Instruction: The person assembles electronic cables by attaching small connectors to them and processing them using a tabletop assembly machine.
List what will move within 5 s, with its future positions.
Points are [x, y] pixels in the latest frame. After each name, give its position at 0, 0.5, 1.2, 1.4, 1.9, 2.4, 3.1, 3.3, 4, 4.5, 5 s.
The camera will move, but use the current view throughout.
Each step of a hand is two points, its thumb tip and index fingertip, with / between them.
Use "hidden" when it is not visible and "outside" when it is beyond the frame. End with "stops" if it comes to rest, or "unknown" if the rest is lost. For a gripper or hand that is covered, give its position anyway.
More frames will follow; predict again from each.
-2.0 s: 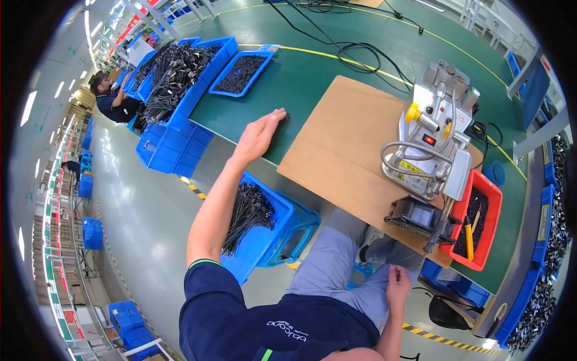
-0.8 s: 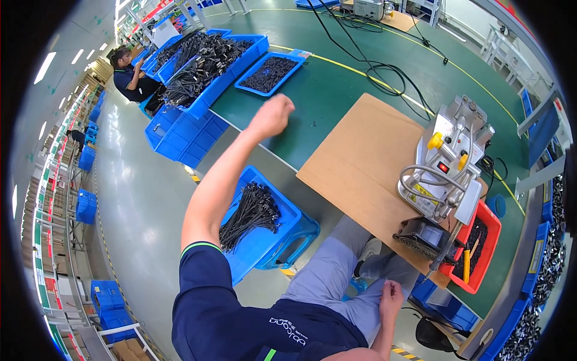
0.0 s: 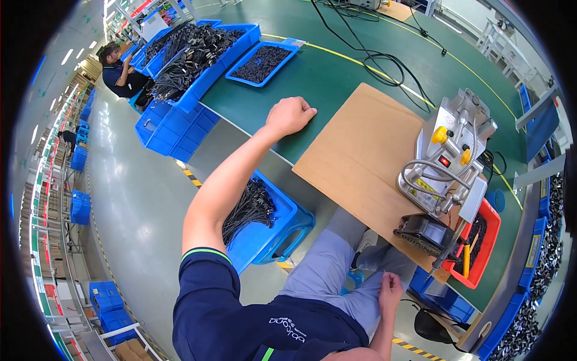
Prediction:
small blue tray of black sleeves: [262, 64] [262, 64] [262, 64] [262, 64] [271, 79] [299, 186] [369, 302] [390, 312] [431, 304] [440, 293] [465, 272]
red tray with tools: [474, 242] [474, 242] [474, 242] [474, 242] [474, 242] [477, 247] [487, 287] [490, 287] stops
left hand: [314, 113]/[302, 115] [269, 70]/[266, 76] [267, 64]/[261, 67] [244, 77]/[223, 83] [233, 91]/[232, 93] [226, 183]/[224, 181] [301, 294]/[305, 278] [325, 308]/[332, 291] [382, 316]/[386, 307] [405, 317]/[409, 318] [437, 293]/[440, 298]
right hand: [384, 276]/[381, 276] [385, 277]/[383, 277] [386, 278]/[384, 279] [383, 276]/[382, 278] [432, 307]/[435, 305] [451, 277]/[465, 272] [460, 312]/[470, 311] [463, 314]/[476, 311] [415, 329]/[426, 317] [437, 318]/[437, 308] [437, 325]/[434, 315]

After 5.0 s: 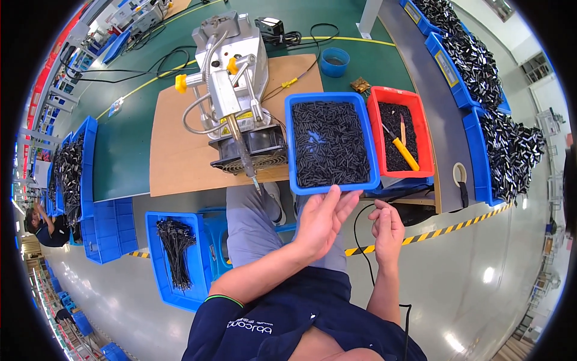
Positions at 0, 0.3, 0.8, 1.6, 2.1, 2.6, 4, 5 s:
small blue tray of black sleeves: [331, 143] [331, 117] stops
blue cable tray with yellow label: [76, 171] [76, 171] [76, 171] [76, 171] [76, 171] [78, 169] [97, 140] [99, 140]
large blue tray of black cables: [52, 182] [52, 182] [52, 182] [52, 182] [52, 182] [52, 182] [60, 169] [68, 164]
left hand: [331, 185]/[348, 186] [330, 184]/[336, 174] [297, 228]/[296, 221] [204, 245]/[207, 239] [198, 250]/[197, 241] [88, 205]/[93, 209] [72, 198]/[64, 192] [79, 188]/[78, 182]
right hand: [384, 210]/[373, 203] [376, 210]/[365, 205] [297, 227]/[302, 231] [307, 206]/[314, 203] [405, 210]/[405, 212] [395, 220]/[395, 215] [346, 175]/[350, 184] [332, 180]/[336, 188]

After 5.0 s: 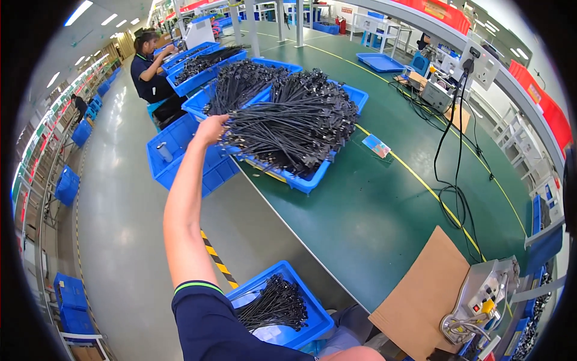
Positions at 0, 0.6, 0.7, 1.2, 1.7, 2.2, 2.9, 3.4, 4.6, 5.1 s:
blue cable tray with yellow label: [298, 128] [313, 138] stops
large blue tray of black cables: [236, 88] [238, 109] [236, 108] [237, 110] [213, 138] [172, 238] outside outside [373, 294] [380, 284]
thin solder wire: hidden hidden hidden hidden hidden hidden hidden outside hidden [369, 351]
left hand: [220, 128]/[224, 119] [218, 148]/[218, 138] [196, 137]/[193, 137] [208, 134]/[216, 140] [187, 175]/[197, 167] [156, 281]/[164, 260] outside outside [319, 345]/[325, 337] [256, 280]/[273, 288]
right hand: [400, 360]/outside [403, 356]/[398, 359] [405, 353]/[400, 357] [414, 347]/[410, 351] [420, 341]/[416, 344] [416, 340]/[414, 344] [403, 342]/[394, 342] outside/[339, 360] outside/[365, 359] outside/[359, 354]

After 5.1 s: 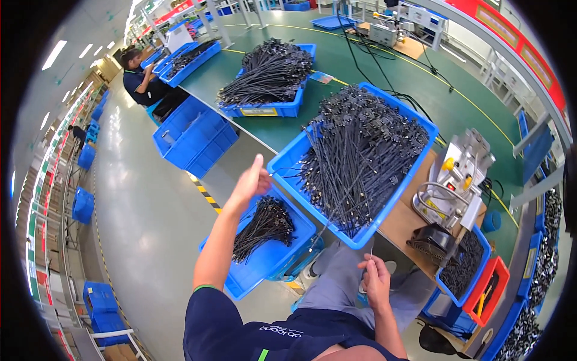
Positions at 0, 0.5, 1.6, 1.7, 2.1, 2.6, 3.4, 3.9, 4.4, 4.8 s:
blue cable tray with yellow label: [269, 79] [269, 79] [265, 86] [264, 91] [265, 85] [280, 80] stops
thin solder wire: [372, 249] [370, 260] [371, 270] [371, 271] [371, 277] [435, 307] hidden hidden hidden hidden
left hand: [257, 155]/[271, 177] [270, 107]/[276, 111] [242, 119]/[243, 123] [240, 125]/[241, 129] [236, 113]/[238, 117] [265, 182]/[267, 180] [389, 228]/[389, 240] [392, 228]/[392, 245] [398, 239]/[392, 250] [399, 242]/[395, 212]
right hand: [368, 263]/[363, 257] [365, 271]/[360, 268] [372, 274]/[364, 274] [372, 275]/[365, 275] [370, 280]/[363, 279] [427, 312]/[423, 309] [446, 302]/[446, 299] [440, 287]/[438, 286] [447, 286]/[444, 287] [448, 286]/[445, 288]

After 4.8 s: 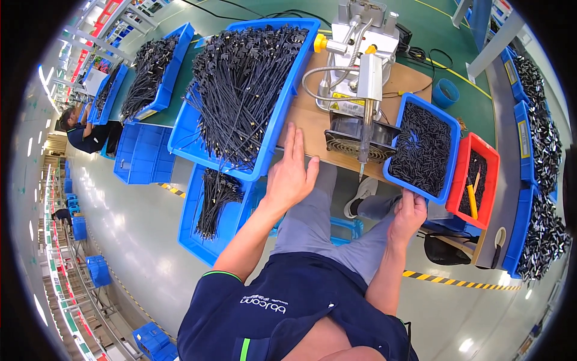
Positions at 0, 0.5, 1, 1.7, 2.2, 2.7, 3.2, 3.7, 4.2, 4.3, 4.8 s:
large blue tray of black cables: [242, 95] [242, 95] [242, 95] [243, 100] [240, 82] [242, 77] stops
left hand: [313, 160]/[294, 131] [322, 167]/[299, 138] [306, 208]/[302, 183] [223, 171]/[239, 166] [214, 144]/[231, 143] [296, 161]/[299, 145] [303, 159]/[303, 135] [303, 167]/[299, 136] [302, 221]/[303, 212] [305, 225]/[306, 216] [338, 252]/[346, 238]
right hand: [406, 187]/[403, 190] [411, 187]/[407, 188] [367, 203]/[364, 205] [306, 168]/[298, 144] [306, 171]/[297, 147] [306, 186]/[304, 164] [370, 216]/[373, 215] [446, 259]/[442, 269] [415, 299]/[409, 297] [417, 282]/[411, 286] [355, 252]/[350, 257]

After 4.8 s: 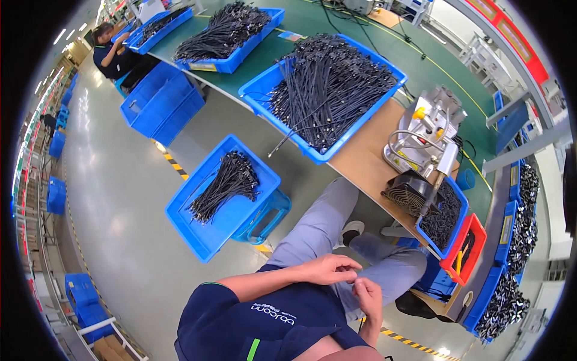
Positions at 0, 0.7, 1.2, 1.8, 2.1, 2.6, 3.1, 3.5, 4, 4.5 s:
single black cable with connector: hidden hidden hidden hidden [346, 80] [377, 247] [387, 251] [394, 244] stops
thin solder wire: hidden [344, 259] [373, 253] [369, 258] [372, 257] [387, 254] [405, 251] [423, 246] [415, 251] [415, 251]
left hand: [348, 276]/[356, 267] [336, 241]/[337, 243] [326, 98]/[320, 96] [330, 88]/[320, 87] [340, 84]/[335, 89] [368, 249]/[369, 244] [382, 251]/[384, 245] [392, 252]/[395, 242] [390, 250]/[390, 244] [392, 249]/[390, 247]
right hand: [357, 281]/[350, 284] [346, 272]/[343, 277] [368, 264]/[361, 263] [364, 268]/[359, 267] [365, 268]/[359, 263] [383, 265]/[388, 252] [393, 257]/[396, 251] [404, 255]/[407, 248] [398, 256]/[403, 249] [396, 256]/[403, 249]

